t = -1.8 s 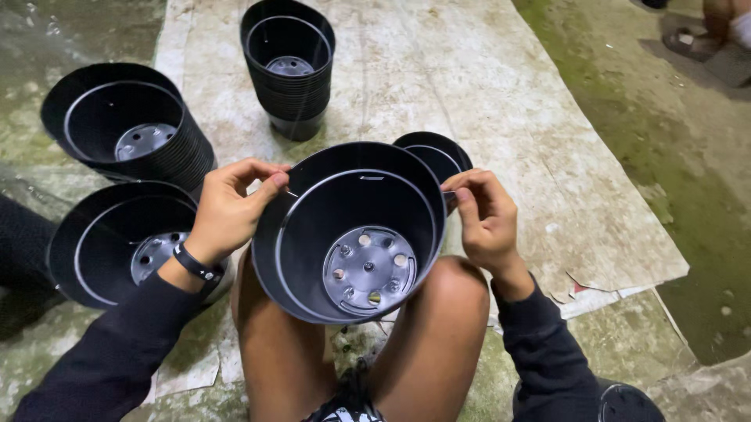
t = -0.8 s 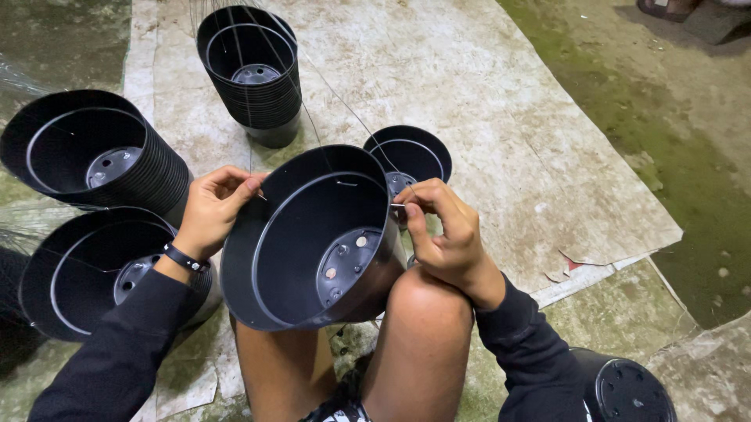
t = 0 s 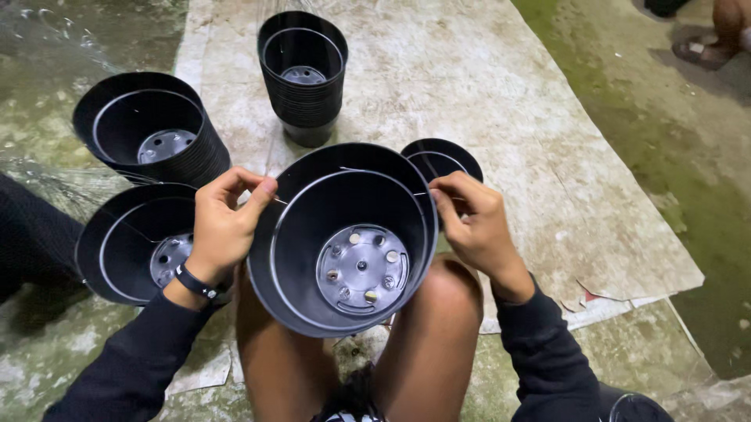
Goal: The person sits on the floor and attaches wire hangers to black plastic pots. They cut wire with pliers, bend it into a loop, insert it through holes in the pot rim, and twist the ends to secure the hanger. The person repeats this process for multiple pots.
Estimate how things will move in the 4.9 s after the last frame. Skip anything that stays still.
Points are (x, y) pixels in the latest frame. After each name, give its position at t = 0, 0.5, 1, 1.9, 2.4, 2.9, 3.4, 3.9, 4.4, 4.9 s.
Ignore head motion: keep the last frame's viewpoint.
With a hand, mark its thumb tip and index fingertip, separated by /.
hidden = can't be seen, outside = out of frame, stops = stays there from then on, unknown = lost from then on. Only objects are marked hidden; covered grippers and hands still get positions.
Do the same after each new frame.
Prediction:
black plastic pot: (344, 239) (381, 229) (410, 230) (421, 218) (435, 199) (452, 242) (461, 266) (464, 284) (466, 291) (471, 291)
three-strand wire hanger: (352, 94) (417, 81) (421, 84) (448, 81) (444, 73) (441, 101) (447, 131) (450, 148) (451, 155) (458, 160)
left hand: (273, 184)/(273, 188) (320, 193)/(320, 198) (365, 202)/(363, 203) (366, 193)/(366, 191) (337, 156)/(335, 156) (421, 202)/(411, 198) (429, 224)/(421, 220) (429, 237)/(422, 231) (431, 245)/(423, 239) (431, 244)/(421, 237)
right hand: (435, 192)/(433, 189) (449, 171)/(441, 164) (441, 187)/(452, 163) (453, 161)/(472, 132) (359, 226)/(365, 220) (496, 235)/(493, 222) (505, 262)/(504, 247) (506, 282)/(504, 265) (508, 289)/(507, 271) (500, 291)/(501, 273)

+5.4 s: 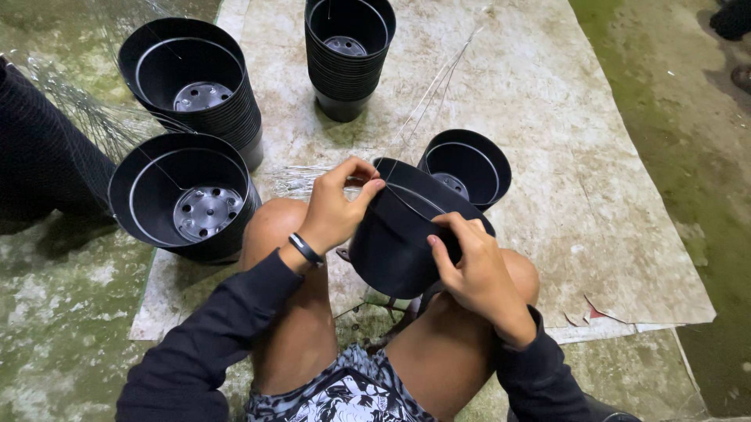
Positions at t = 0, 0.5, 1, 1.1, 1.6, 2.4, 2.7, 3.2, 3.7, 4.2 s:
black plastic pot: (411, 230) (390, 237) (378, 238) (376, 234) (377, 233) (367, 247) (365, 251) (375, 261) (381, 267) (387, 272)
three-strand wire hanger: (437, 91) (370, 100) (361, 102) (359, 99) (334, 103) (322, 109) (343, 105) (356, 114) (362, 122) (362, 126)
left hand: (382, 181)/(375, 177) (379, 246)/(370, 219) (368, 249)/(366, 237) (368, 245)/(366, 233) (365, 248)/(352, 243) (361, 253)/(366, 236) (365, 253)/(359, 244) (371, 269)/(369, 258) (383, 270)/(378, 263) (379, 274)/(386, 271)
right hand: (432, 240)/(435, 224) (444, 254)/(443, 243) (374, 272)/(377, 244) (367, 264)/(374, 248) (368, 259)/(374, 252) (358, 223)/(360, 216) (374, 220)/(377, 220) (384, 254)/(383, 240) (389, 243)/(388, 244) (386, 236)/(389, 240)

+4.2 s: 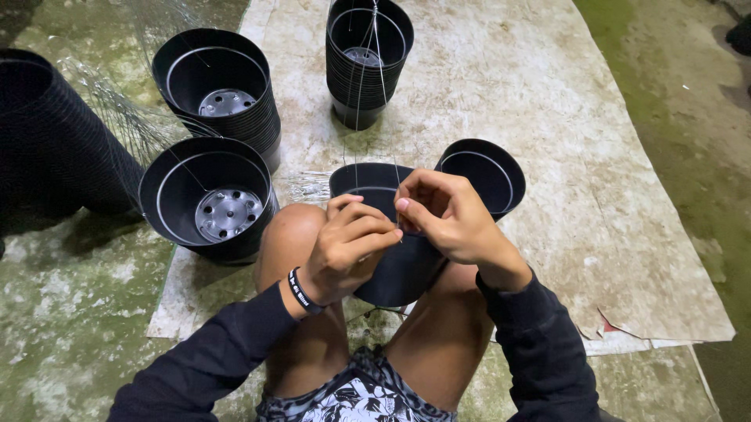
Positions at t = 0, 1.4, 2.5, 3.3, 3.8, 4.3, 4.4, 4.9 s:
black plastic pot: (397, 239) (418, 198) (477, 125) (456, 138) (459, 171) (409, 191) (409, 192) (422, 220)
three-strand wire hanger: (378, 100) (404, 65) (388, 66) (418, 46) (437, 29) (485, 90) (500, 89) (496, 95)
left hand: (389, 243)/(396, 237) (414, 171)/(410, 167) (420, 144)/(410, 147) (397, 101)/(399, 110) (383, 126)/(395, 143) (418, 182)/(405, 174) (424, 194)/(411, 182) (439, 224)/(434, 207)
right hand: (397, 204)/(399, 208) (454, 221)/(454, 212) (439, 181)/(440, 182) (458, 164)/(450, 144) (552, 117)/(525, 137) (497, 130)/(491, 132) (465, 168)/(464, 161) (440, 189)/(440, 193)

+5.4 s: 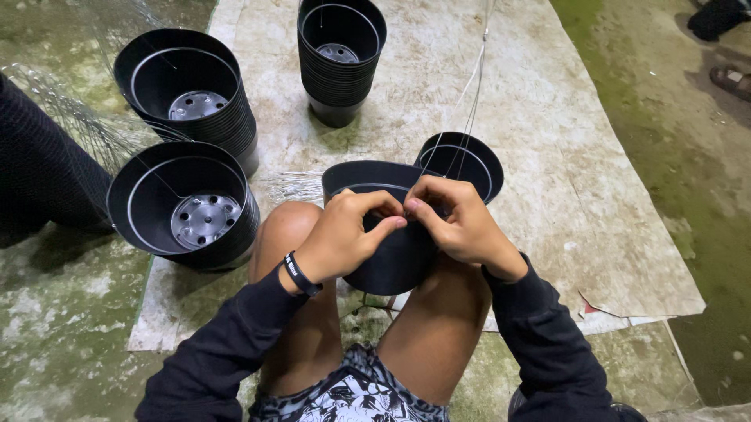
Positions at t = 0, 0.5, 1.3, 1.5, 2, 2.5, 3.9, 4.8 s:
black plastic pot: (387, 231) (384, 227) (382, 217) (381, 218) (384, 225) (387, 223) (438, 99) (389, 138)
three-strand wire hanger: (464, 105) (454, 105) (439, 99) (441, 100) (456, 96) (448, 96) (396, 57) (328, 120)
left hand: (402, 222)/(400, 216) (399, 221)/(396, 217) (395, 223)/(400, 218) (395, 223)/(401, 217) (390, 218)/(393, 204) (393, 230)/(407, 223) (392, 133)/(390, 141) (334, 130)/(324, 133)
right hand: (410, 203)/(411, 206) (406, 199)/(408, 206) (398, 192)/(405, 206) (399, 189)/(403, 201) (408, 195)/(408, 203) (426, 246)/(424, 227) (409, 159)/(411, 161) (446, 192)/(423, 158)

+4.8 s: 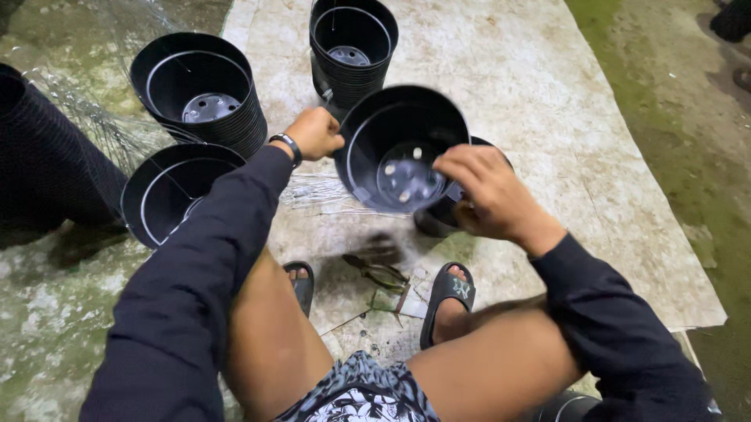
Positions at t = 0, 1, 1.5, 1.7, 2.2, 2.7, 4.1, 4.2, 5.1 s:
black plastic pot: (401, 149) (368, 261) (365, 249) (365, 248) (384, 222) (241, 119) (192, 198) stops
three-strand wire hanger: (340, 129) (338, 162) (335, 143) (343, 143) (335, 108) (165, 101) hidden hidden hidden
left hand: (346, 139)/(336, 142) (344, 95)/(357, 119) (328, 64)/(339, 92) (344, 67)/(356, 92) unknown
right hand: (459, 205)/(436, 171) (387, 301)/(368, 281) (372, 299)/(363, 281) (373, 300)/(369, 285) (395, 261)/(386, 249) (269, 194)/(261, 185) (201, 254)/(203, 241) (204, 256)/(206, 240) (187, 263)/(207, 247)

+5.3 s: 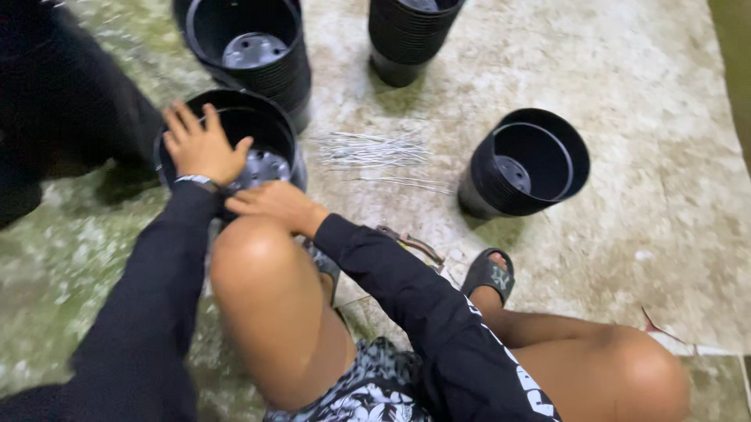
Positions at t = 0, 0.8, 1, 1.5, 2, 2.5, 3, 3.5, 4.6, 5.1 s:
straight wire piece: (405, 183) (405, 183) (405, 183) (398, 202) (391, 153) (411, 196) (411, 197) (425, 211) (469, 217) (437, 201)
straight wire piece: (393, 178) (393, 178) (393, 178) (383, 198) (385, 145) (406, 186) (399, 181) (389, 167) (380, 142) (381, 140)
left hand: (251, 136)/(203, 91) (371, 189)/(372, 191) (374, 179)/(372, 177) (357, 196)/(360, 197) (402, 191)/(402, 190) (416, 189)/(416, 192) (407, 177)/(404, 179) (401, 160)/(397, 163) (388, 128)/(387, 131) (381, 128)/(379, 128)
right hand: (240, 219)/(230, 202) (399, 207)/(401, 216) (387, 222)/(391, 228) (386, 236)/(394, 242) (398, 206)/(404, 198) (415, 202)/(414, 199) (409, 197)/(411, 191) (425, 211)/(426, 207) (485, 247)/(484, 230) (479, 258)/(474, 241)

